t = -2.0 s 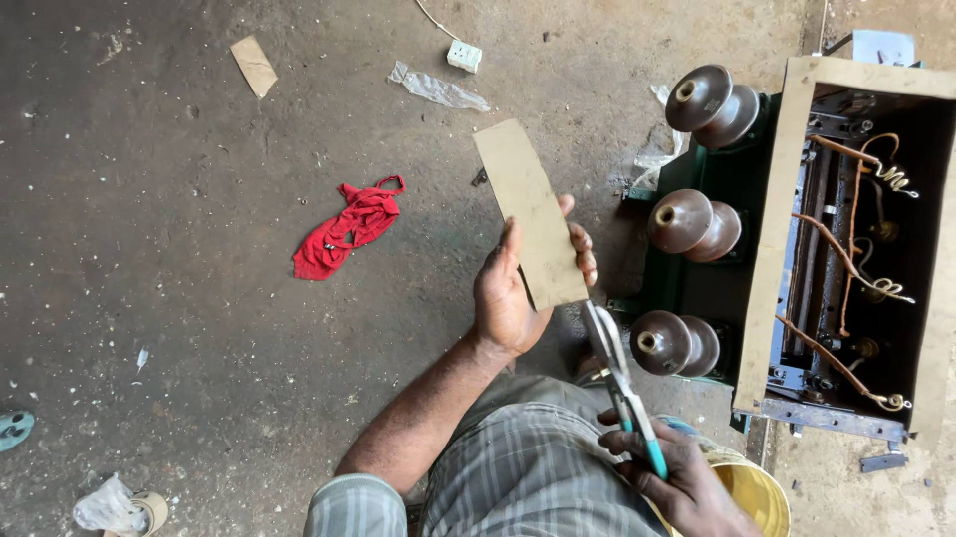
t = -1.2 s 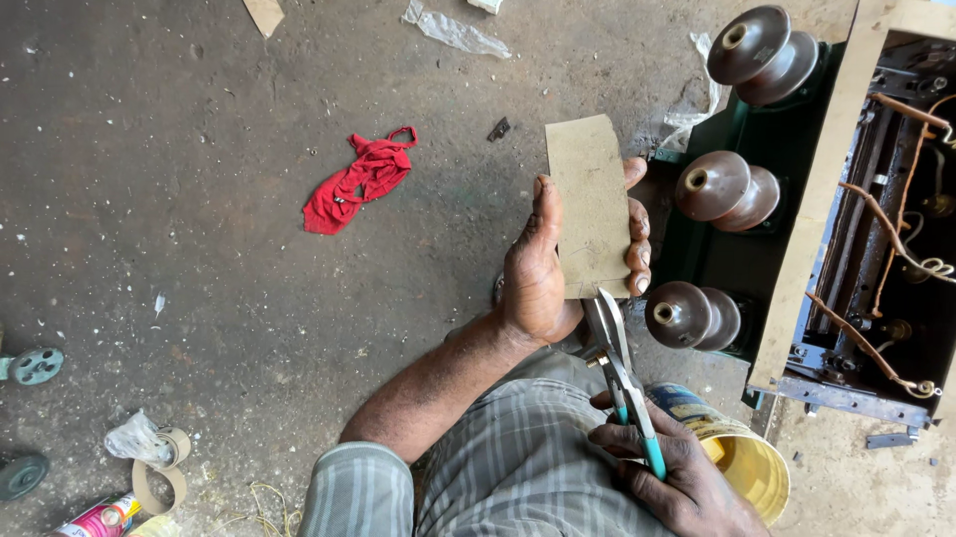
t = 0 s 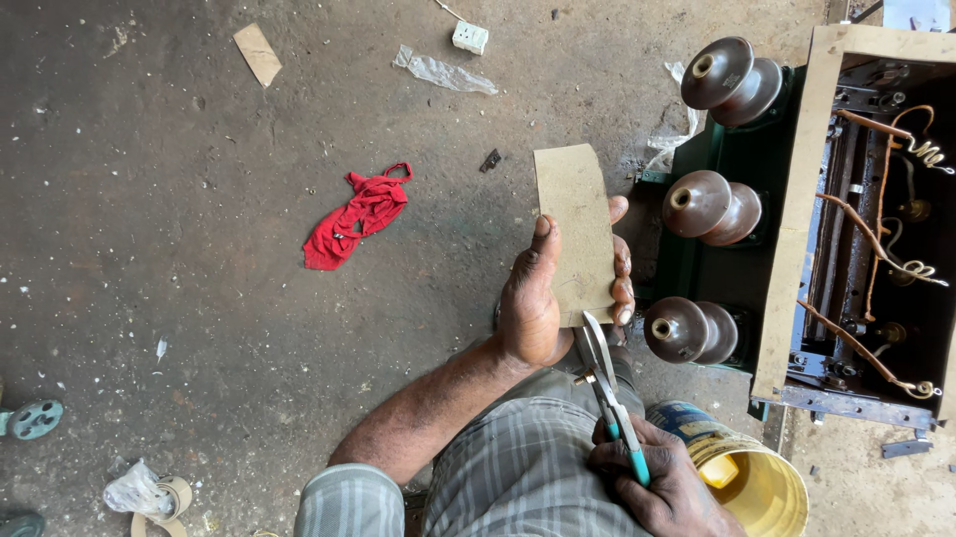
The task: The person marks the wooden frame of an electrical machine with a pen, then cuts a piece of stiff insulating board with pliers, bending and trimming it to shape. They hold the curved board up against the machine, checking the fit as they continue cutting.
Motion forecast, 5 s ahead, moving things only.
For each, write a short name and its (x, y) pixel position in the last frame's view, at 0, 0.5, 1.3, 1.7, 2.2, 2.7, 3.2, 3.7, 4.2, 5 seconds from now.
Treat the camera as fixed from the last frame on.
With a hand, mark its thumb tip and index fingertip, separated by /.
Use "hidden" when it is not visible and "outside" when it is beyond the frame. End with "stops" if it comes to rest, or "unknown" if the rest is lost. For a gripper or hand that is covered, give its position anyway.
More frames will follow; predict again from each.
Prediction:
tan insulating board strip: (577, 234) (576, 237) (555, 215) (560, 221) (563, 217) (561, 215) (570, 210) (559, 208) (528, 203) (546, 250)
metal snips with teal handles: (608, 392) (594, 395) (602, 389) (604, 387) (604, 384) (607, 385) (602, 381) (588, 372) (586, 366) (615, 361)
left hand: (534, 221)/(619, 203) (552, 247)/(620, 224) (510, 246)/(587, 172) (525, 250)/(590, 166) (529, 246)/(591, 165) (539, 249)/(593, 169) (568, 246)/(608, 177) (549, 239)/(594, 177) (544, 231)/(554, 169) (591, 275)/(603, 268)
right hand: (628, 488)/(595, 461) (605, 479)/(589, 467) (603, 489)/(581, 471) (602, 487)/(584, 470) (603, 487)/(583, 468) (600, 485)/(579, 465) (599, 473)/(582, 457) (585, 452)/(578, 450) (581, 453)/(564, 433) (595, 458)/(576, 433)

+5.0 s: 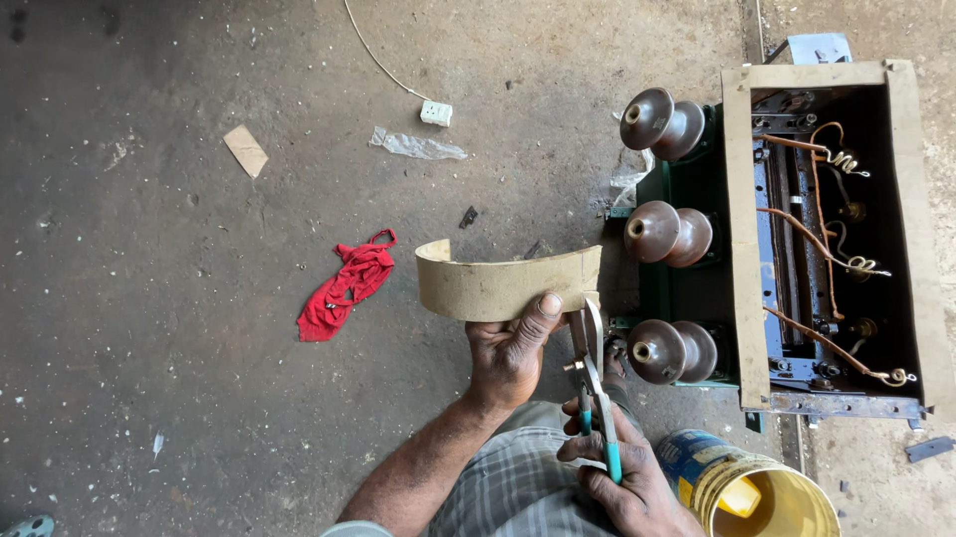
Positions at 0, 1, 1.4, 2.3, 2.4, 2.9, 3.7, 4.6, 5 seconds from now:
tan insulating board strip: (505, 288) (507, 294) (512, 283) (555, 263) (553, 267) (582, 257) (596, 274) (601, 278) (620, 280)
metal snips with teal handles: (593, 385) (591, 380) (588, 371) (570, 388) (575, 391) stops
left hand: (546, 304)/(558, 297) (557, 309)/(566, 305) (557, 295)/(568, 297) (523, 255)/(581, 249) (525, 265)/(588, 255) (542, 252)/(607, 252) (553, 262)/(612, 271) (563, 277)/(607, 294) (568, 284)/(613, 308)
right hand: (587, 483)/(567, 461) (583, 467)/(567, 459) (581, 455)/(566, 446) (590, 472)/(575, 460) (591, 476)/(575, 465) (583, 483)/(565, 468) (580, 496)/(564, 490) (574, 489)/(559, 480) (578, 478)/(560, 465)

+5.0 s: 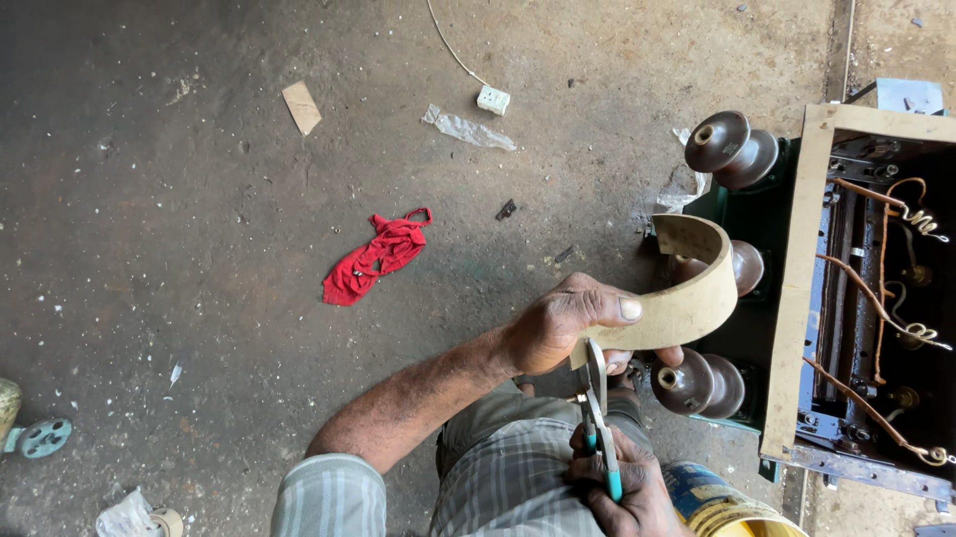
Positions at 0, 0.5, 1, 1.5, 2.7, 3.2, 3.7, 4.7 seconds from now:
tan insulating board strip: (684, 310) (678, 310) (662, 291) (656, 289) (579, 255) (576, 328) (588, 303) (563, 329)
metal snips with teal handles: (596, 412) (587, 402) (582, 393) (584, 389) (651, 305) (666, 322) (631, 348) (630, 411)
left hand: (629, 305)/(669, 337) (617, 304)/(655, 334) (603, 285)/(647, 320) (599, 273)/(652, 313) (545, 301)/(603, 261) (538, 278)/(595, 255) (604, 320)/(630, 274) (598, 339)/(603, 351)
right hand: (588, 495)/(572, 479) (586, 474)/(578, 467) (581, 470)/(574, 459) (590, 464)/(584, 454) (586, 387)/(587, 358) (597, 401)/(592, 385) (590, 420)/(590, 396) (598, 519)/(578, 472)

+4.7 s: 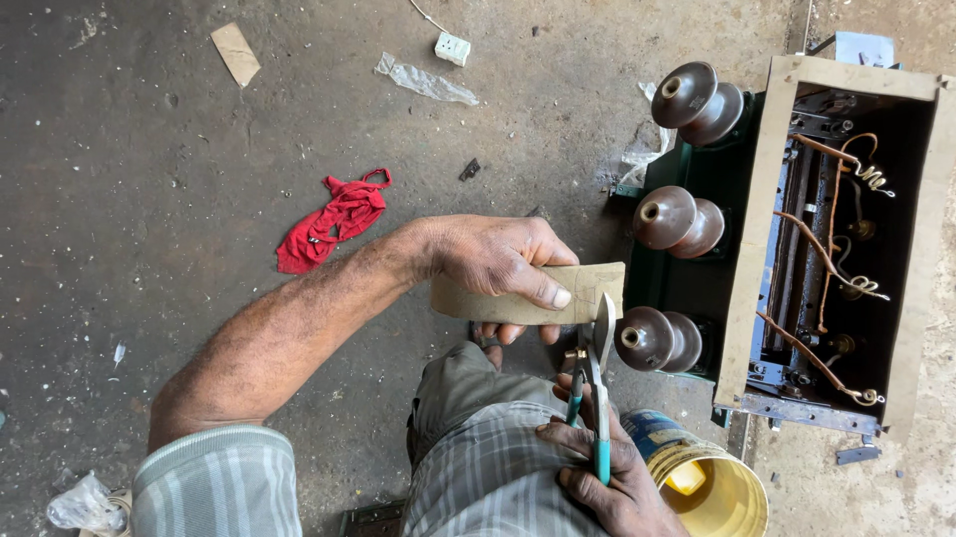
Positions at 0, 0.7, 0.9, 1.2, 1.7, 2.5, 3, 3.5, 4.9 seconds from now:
tan insulating board strip: (526, 297) (532, 297) (532, 292) (527, 290) (525, 314) (562, 343) (540, 274) (523, 203) (553, 218)
metal snips with teal handles: (595, 374) (597, 374) (600, 367) (594, 360) (599, 361) (653, 304) (643, 292) (575, 372) (581, 385)
left hand: (563, 307)/(568, 318) (561, 307)/(578, 317) (563, 302)/(577, 313) (561, 301)/(573, 313) (563, 323)/(572, 333) (563, 334)/(578, 296) (526, 283)/(555, 266) (471, 188)/(553, 159) (520, 214)/(589, 190)
right hand: (563, 482)/(544, 437) (576, 456)/(553, 433) (578, 447)/(558, 429) (576, 442)/(555, 414) (581, 440)/(563, 421) (586, 377)/(571, 368) (577, 381)/(573, 356) (581, 461)/(557, 437) (578, 479)/(554, 454)

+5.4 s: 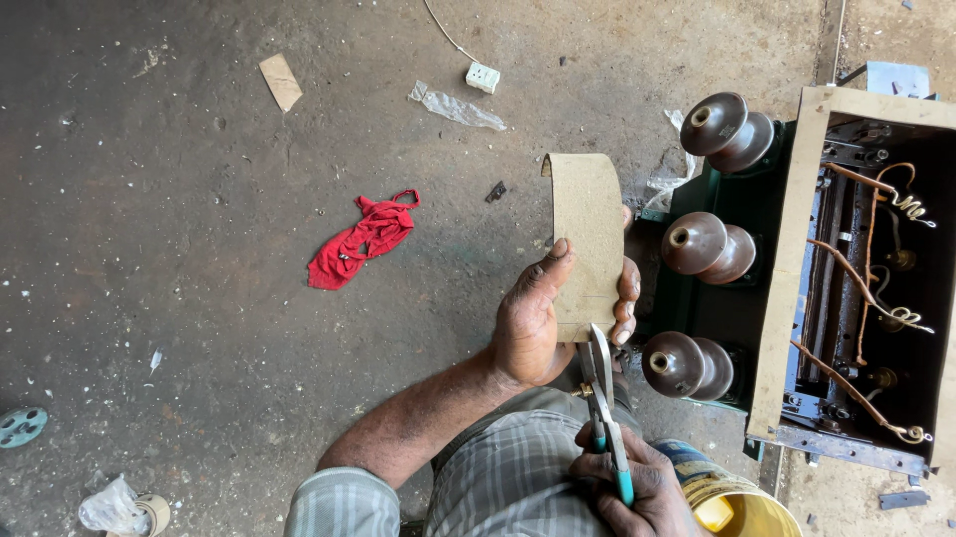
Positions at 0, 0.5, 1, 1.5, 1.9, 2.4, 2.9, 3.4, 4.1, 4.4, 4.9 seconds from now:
tan insulating board strip: (587, 245) (575, 247) (559, 235) (564, 231) (556, 229) (562, 230) (568, 228) (567, 227) (583, 235) stops
metal snips with teal handles: (603, 406) (593, 406) (590, 400) (602, 403) (601, 397) (600, 396) (601, 392) stops
left hand: (557, 241)/(623, 217) (550, 248)/(615, 214) (510, 236)/(587, 180) (537, 269)/(585, 178) (535, 273)/(581, 182) (549, 275)/(588, 191) (570, 268)/(600, 192) (565, 260)/(589, 187) (577, 267)/(600, 189) (582, 273)/(601, 196) (566, 261)/(595, 193)
right hand: (603, 495)/(578, 467) (593, 482)/(578, 473) (596, 469)/(579, 431) (583, 499)/(565, 476) (585, 494)/(566, 460) (580, 492)/(558, 463) (590, 488)/(569, 471) (582, 466)/(576, 464) (588, 465)/(579, 463) stops

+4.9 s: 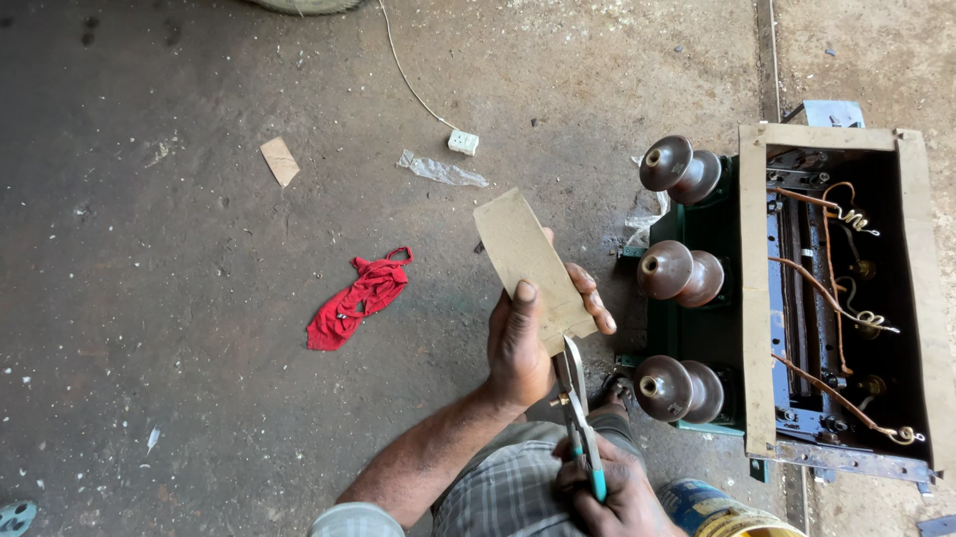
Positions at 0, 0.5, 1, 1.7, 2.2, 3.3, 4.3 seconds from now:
tan insulating board strip: (533, 268) (514, 290) (506, 309) (505, 310) (507, 313) (523, 284) (518, 292)
metal snips with teal handles: (578, 413) (587, 406) (598, 397) (589, 403) (588, 403) (595, 400) (598, 388)
left hand: (518, 285)/(543, 228) (536, 312)/(551, 306) (572, 327)/(584, 320) (579, 333)/(584, 350) (555, 324)/(571, 331) (557, 294)/(580, 279) (560, 306)/(582, 296)
right hand: (582, 497)/(571, 493) (592, 501)/(573, 482) (618, 453)/(610, 423) (590, 380)/(614, 382) (618, 482)/(604, 438) (585, 490)/(577, 454) (587, 486)/(580, 431)

